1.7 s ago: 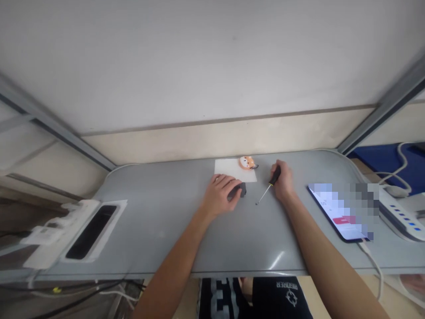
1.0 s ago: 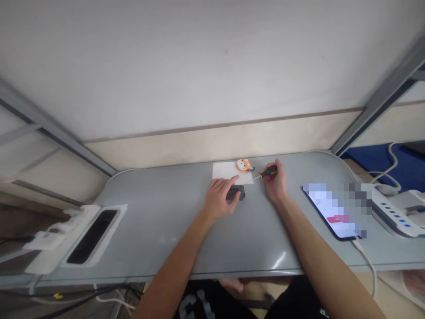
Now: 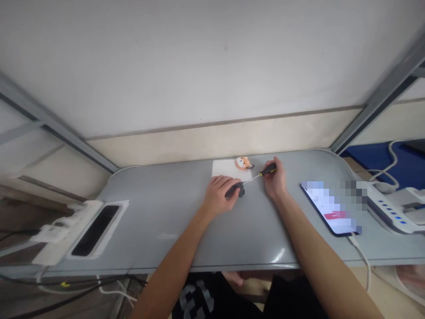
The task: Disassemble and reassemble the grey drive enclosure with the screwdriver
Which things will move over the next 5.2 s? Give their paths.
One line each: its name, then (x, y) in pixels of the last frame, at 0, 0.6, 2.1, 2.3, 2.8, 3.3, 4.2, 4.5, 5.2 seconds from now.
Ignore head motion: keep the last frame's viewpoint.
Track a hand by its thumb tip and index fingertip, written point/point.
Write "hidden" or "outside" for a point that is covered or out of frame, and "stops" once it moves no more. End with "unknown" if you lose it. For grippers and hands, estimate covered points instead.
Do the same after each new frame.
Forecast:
black and yellow screwdriver: (264, 172) (262, 171) (272, 172) (276, 178) (264, 190) (242, 192) (251, 173) (245, 174) (257, 171)
tiny black screw: hidden hidden hidden hidden (231, 208) (228, 208) (223, 183) (222, 180) (222, 179)
left hand: (238, 189)/(241, 183) (238, 188)/(241, 183) (229, 187)/(228, 180) (229, 185)/(229, 180) (230, 186)/(234, 184) (229, 186)/(234, 185) (223, 178)/(225, 178) (220, 178)/(222, 175) (232, 194)/(231, 187)
right hand: (275, 156)/(271, 165) (273, 155)/(267, 164) (286, 156)/(278, 165) (289, 161)/(278, 172) (260, 175)/(264, 189) (243, 177)/(243, 190) (263, 161)/(255, 169) (257, 163)/(249, 170) (271, 161)/(261, 168)

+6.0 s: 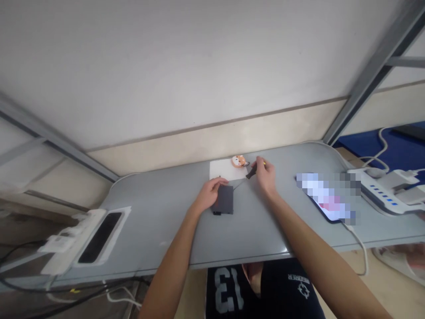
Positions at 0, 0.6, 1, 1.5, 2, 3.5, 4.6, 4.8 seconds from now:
black and yellow screwdriver: (250, 174) (250, 174) (250, 174) (250, 175) (251, 180) (251, 171) (232, 185) (234, 187)
grey drive enclosure cover: (223, 198) (223, 200) (224, 199) (224, 199) (224, 199) (224, 199) (225, 201) (236, 204)
tiny black screw: hidden hidden hidden hidden (240, 204) (227, 181) (216, 190) (213, 192)
left hand: (219, 183)/(228, 184) (222, 184)/(227, 186) (220, 183)/(226, 187) (220, 184)/(226, 188) (220, 184)/(226, 188) (225, 181)/(226, 187) (210, 177)/(212, 185) (209, 177)/(211, 185)
right hand: (259, 157)/(253, 168) (258, 158)/(253, 169) (257, 158)/(253, 169) (258, 159)/(252, 169) (253, 162)/(251, 173) (260, 160)/(253, 167) (238, 171)/(235, 180) (237, 172)/(236, 182)

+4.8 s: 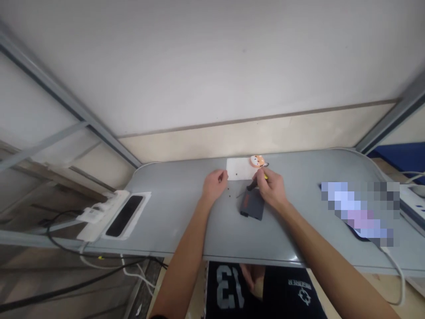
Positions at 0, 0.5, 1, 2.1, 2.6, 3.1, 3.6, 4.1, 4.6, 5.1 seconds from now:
black and yellow screwdriver: (252, 185) (251, 181) (250, 183) (261, 174) (272, 169) (271, 169) (270, 170) (267, 172) (270, 172) (273, 171)
tiny black screw: (228, 188) (228, 188) (229, 193) (237, 182) (236, 178) (234, 175) (232, 171) stops
left hand: (225, 173)/(226, 181) (224, 173)/(226, 180) (226, 174)/(227, 181) (238, 184)/(238, 187) (229, 176)/(230, 177) (231, 171)/(232, 173) (227, 176)/(233, 173) (253, 202)/(261, 193) (251, 202)/(262, 193) (245, 207)/(265, 198)
right hand: (258, 171)/(254, 181) (258, 171)/(253, 177) (257, 168)/(251, 178) (274, 159)/(263, 168) (289, 159)/(275, 166) (287, 162)/(274, 166) (286, 162)/(274, 167) (281, 160)/(271, 168) (284, 159)/(274, 167) (288, 159)/(278, 166)

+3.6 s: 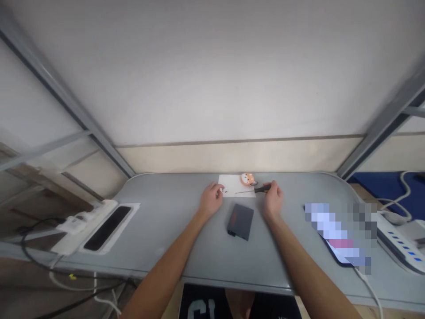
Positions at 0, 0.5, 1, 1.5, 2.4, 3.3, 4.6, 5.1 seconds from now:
black and yellow screwdriver: (260, 190) (256, 191) (259, 191) (263, 191) (270, 197) (269, 199) (264, 197) (256, 200)
grey drive enclosure cover: (240, 221) (245, 224) (244, 228) (244, 226) (245, 216) (243, 213) (259, 210) (256, 212)
left hand: (219, 192)/(225, 190) (242, 221)/(250, 212) (239, 221)/(251, 212) (233, 225)/(253, 217) (244, 228)/(243, 209) (242, 226)/(246, 206) (235, 222)/(244, 205) (237, 222)/(246, 211)
right hand: (274, 182)/(263, 186) (270, 180)/(261, 187) (272, 180)/(263, 187) (276, 180)/(267, 186) (277, 178)/(274, 192) (277, 183)/(272, 198) (271, 181)/(267, 195) (262, 184)/(260, 199)

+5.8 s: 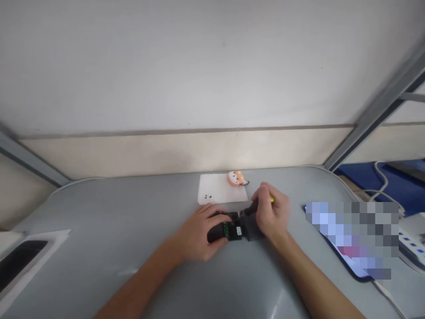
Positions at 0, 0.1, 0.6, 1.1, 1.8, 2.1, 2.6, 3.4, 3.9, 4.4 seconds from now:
black and yellow screwdriver: (251, 209) (251, 209) (253, 208) (248, 204) (239, 194) (241, 193) (241, 193) (243, 198) stops
right hand: (262, 187)/(257, 205) (262, 186)/(256, 205) (263, 186)/(257, 205) (253, 184)/(252, 189) (244, 169)/(243, 178) (248, 171)/(244, 181) (250, 168)/(246, 180) (251, 167)/(252, 180) stops

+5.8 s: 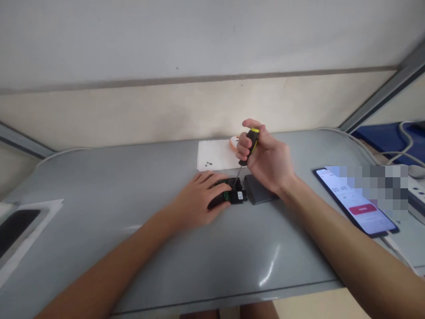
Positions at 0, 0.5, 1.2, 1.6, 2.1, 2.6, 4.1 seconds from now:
right hand: (261, 115)/(252, 129) (262, 113)/(253, 133) (258, 117)/(253, 138) (265, 113)/(250, 135) (269, 110)/(253, 136) (261, 113)/(250, 132) (256, 120)/(253, 136)

